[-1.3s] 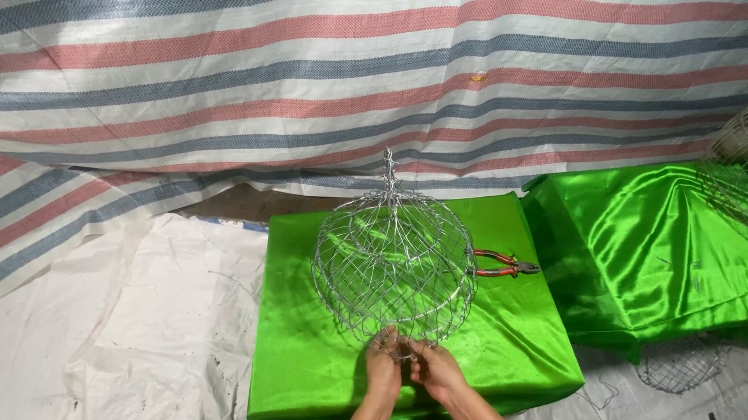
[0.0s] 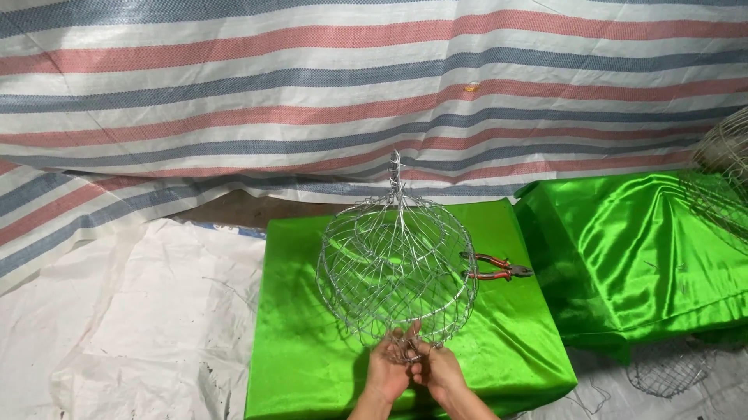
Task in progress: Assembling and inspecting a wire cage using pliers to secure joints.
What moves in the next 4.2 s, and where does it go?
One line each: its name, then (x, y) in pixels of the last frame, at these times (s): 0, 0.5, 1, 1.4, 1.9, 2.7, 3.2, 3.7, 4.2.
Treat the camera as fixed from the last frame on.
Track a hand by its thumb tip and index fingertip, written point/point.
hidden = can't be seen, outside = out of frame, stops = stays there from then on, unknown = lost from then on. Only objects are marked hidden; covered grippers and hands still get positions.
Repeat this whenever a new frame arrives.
silver onion-shaped wire cage: (397, 268) (397, 270) (390, 272) (391, 272) (387, 264) (386, 265) (381, 259) (376, 260) (379, 252)
left hand: (394, 330)/(400, 332) (390, 333)/(409, 334) (389, 338)/(402, 333) (397, 347)/(406, 336) (380, 344)/(394, 332) (384, 348)/(393, 342) (375, 351)/(375, 343) (369, 355)/(366, 343) (370, 352)/(367, 343)
right hand: (417, 346)/(411, 349) (423, 347)/(419, 347) (425, 337)/(414, 344) (428, 361)/(419, 353) (425, 364)/(430, 352) (414, 363)/(410, 362) (385, 336)/(381, 333) (369, 327)/(366, 335) (401, 362)/(406, 350)

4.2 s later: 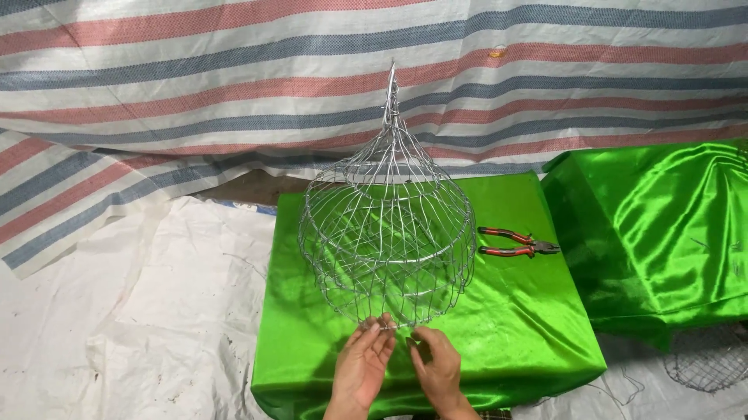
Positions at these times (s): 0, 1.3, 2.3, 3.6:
silver onion-shaped wire cage: (388, 226) (397, 208) (403, 196) (398, 214)
left hand: (377, 329)/(373, 320) (393, 307)/(387, 290) (416, 268)/(411, 257) (408, 302)/(407, 286)
right hand: (411, 341)/(415, 329) (435, 300)/(425, 291) (435, 279)/(463, 267) (439, 316)/(454, 299)

